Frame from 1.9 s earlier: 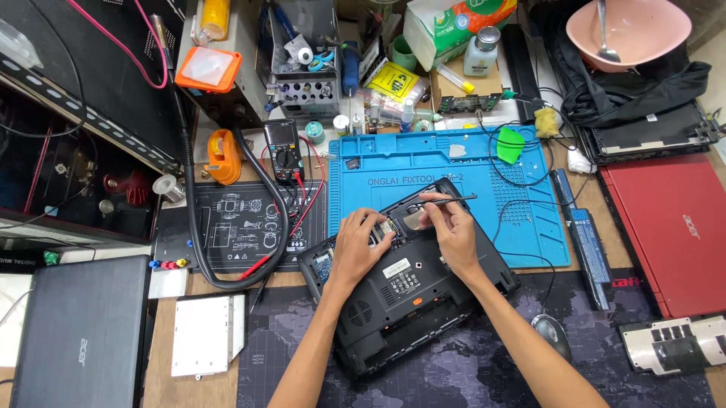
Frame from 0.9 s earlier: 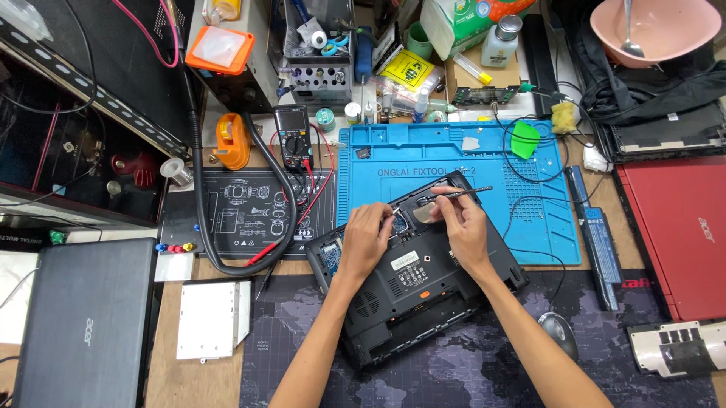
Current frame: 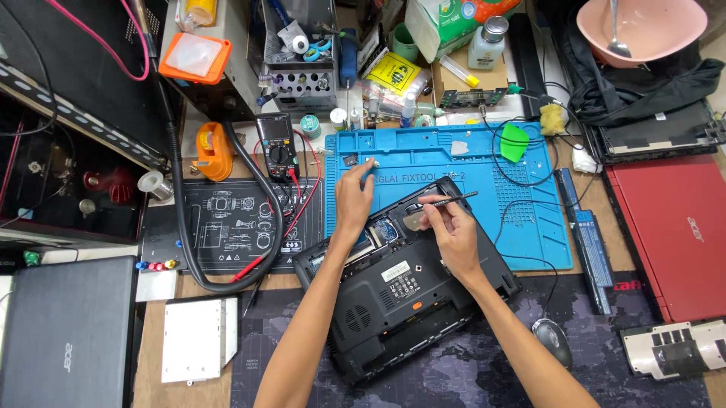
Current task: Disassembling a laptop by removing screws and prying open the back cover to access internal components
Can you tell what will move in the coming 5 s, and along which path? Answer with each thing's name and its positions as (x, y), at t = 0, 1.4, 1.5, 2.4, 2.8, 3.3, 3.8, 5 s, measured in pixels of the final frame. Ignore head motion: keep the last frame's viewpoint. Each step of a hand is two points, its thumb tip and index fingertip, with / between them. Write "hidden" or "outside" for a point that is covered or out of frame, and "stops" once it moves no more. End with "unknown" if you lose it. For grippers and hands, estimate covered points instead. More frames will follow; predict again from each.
small wireless card: (368, 173) hidden hidden hidden hidden hidden hidden (348, 142)
left hand: (371, 177)/(374, 160) (377, 179)/(373, 156) (373, 178)/(369, 152) (348, 141)/(354, 137) (344, 154)/(352, 149) (346, 146)/(353, 142) (345, 147)/(351, 145) (337, 162)/(348, 148)

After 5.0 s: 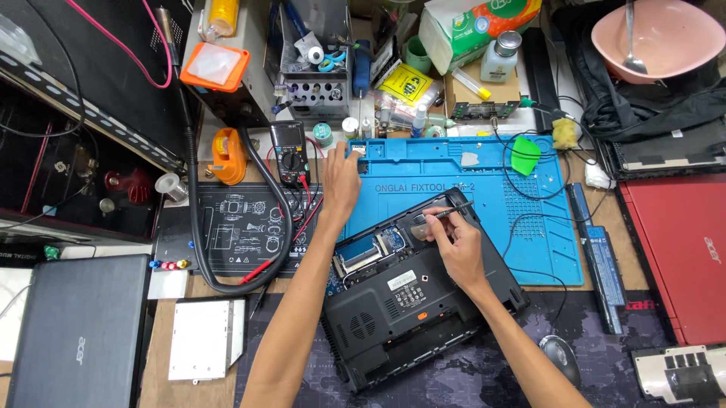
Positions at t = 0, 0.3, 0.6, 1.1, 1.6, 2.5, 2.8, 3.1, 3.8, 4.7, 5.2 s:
metal tweezers: (445, 212) (445, 212) (445, 213) (445, 212) (446, 213) (449, 212) (455, 210) (458, 211) (450, 219) (437, 227) (437, 225)
left hand: (347, 169)/(359, 156) (346, 171)/(358, 156) (339, 165)/(351, 150) (345, 165)/(356, 153) (345, 163)/(355, 154) (346, 169)/(357, 156) (359, 177)/(370, 162) (369, 210)/(382, 198) (394, 235)/(395, 235) (391, 240)/(392, 241) (397, 258)/(396, 250)
right hand: (430, 218)/(424, 213) (430, 218)/(424, 213) (429, 218)/(424, 213) (430, 219)/(424, 214) (431, 219)/(426, 213) (434, 218)/(428, 213) (441, 215)/(432, 209) (441, 218)/(431, 212) (430, 228)/(429, 220) (420, 234)/(421, 230) (420, 235)/(421, 231)

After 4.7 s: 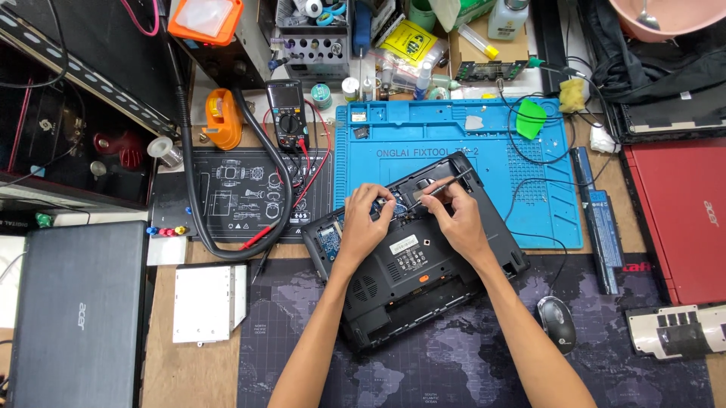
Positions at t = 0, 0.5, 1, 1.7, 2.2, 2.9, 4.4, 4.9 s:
metal tweezers: (440, 188) (440, 187) (439, 188) (440, 189) (449, 185) (433, 218) (429, 226) (427, 222)
left hand: (393, 203)/(394, 204) (399, 221)/(397, 214) (401, 224)/(398, 217) (400, 222)/(397, 219) (401, 220)/(395, 217) (389, 202)/(387, 207) (362, 227)/(366, 223) (363, 227)/(366, 222)
right hand: (423, 196)/(424, 192) (422, 197)/(423, 193) (423, 198)/(424, 195) (422, 197)/(423, 195) (431, 192)/(431, 188) (407, 220)/(411, 216) (406, 222)/(410, 224) (405, 223)/(406, 222)

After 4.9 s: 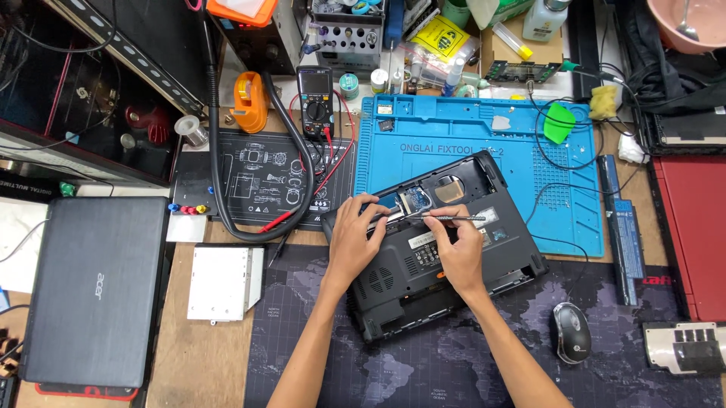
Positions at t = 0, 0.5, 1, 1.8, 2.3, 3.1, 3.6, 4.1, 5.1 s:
metal tweezers: (451, 218) (438, 200) (434, 185) (429, 181) (413, 179) (401, 181) (399, 183) (407, 179) (413, 180)
right hand: (429, 217)/(430, 216) (434, 205)/(432, 195) (421, 196)/(423, 185) (416, 197)/(418, 185) (403, 194)/(404, 187) (398, 193)/(396, 184) (396, 194)/(396, 189) (398, 191)/(399, 185) (402, 186)/(402, 179)

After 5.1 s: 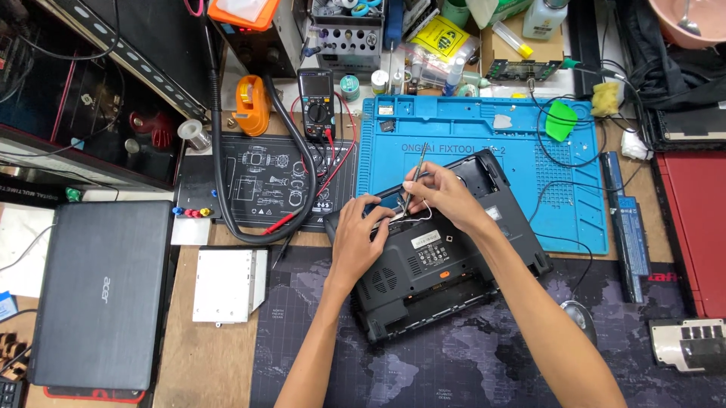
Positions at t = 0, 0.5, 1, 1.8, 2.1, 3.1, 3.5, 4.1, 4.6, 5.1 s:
metal tweezers: (415, 179) (417, 179) (409, 184) (406, 183) (407, 182) (532, 194) (538, 196) (540, 196) (496, 188) (429, 172)
left hand: (386, 219)/(391, 218) (386, 218)/(391, 217) (387, 219)/(392, 217) (386, 219)/(391, 217) (386, 219)/(391, 217) (351, 246)/(336, 221) (328, 231)/(323, 211) (339, 207)/(336, 188) (355, 226)/(355, 202) (371, 228)/(367, 201)
right hand: (404, 185)/(405, 178) (406, 190)/(406, 180) (402, 196)/(401, 184) (399, 197)/(399, 182) (400, 197)/(402, 181) (523, 197)/(527, 190) (528, 196)/(534, 188) (532, 193)/(539, 186) (474, 192)/(481, 183) (419, 180)/(421, 168)

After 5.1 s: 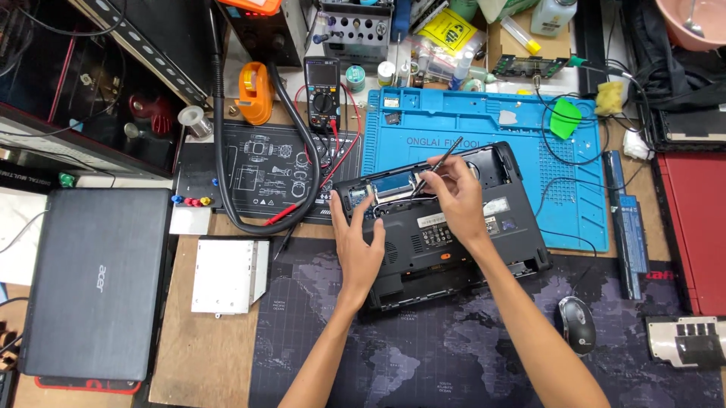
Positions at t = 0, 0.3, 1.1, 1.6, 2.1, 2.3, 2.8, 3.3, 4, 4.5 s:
metal tweezers: (437, 167) (435, 168) (407, 168) (404, 172) (403, 169) (402, 170) (402, 171) (399, 176) (405, 178) (458, 169)
left hand: (377, 222)/(373, 194) (380, 223)/(374, 196) (381, 224)/(376, 197) (381, 224)/(376, 197) (381, 224)/(376, 197) (381, 224)/(376, 197) (381, 225)/(376, 197) (377, 222)/(380, 203) (377, 215)/(377, 216) (380, 216)/(378, 216)
right hand: (426, 175)/(428, 163) (426, 175)/(427, 163) (401, 176)/(401, 166) (400, 174)/(396, 165) (398, 173)/(395, 166) (395, 174)/(395, 167) (396, 177)/(396, 171) (393, 180)/(392, 174) (399, 185)/(396, 179) (449, 173)/(451, 164)

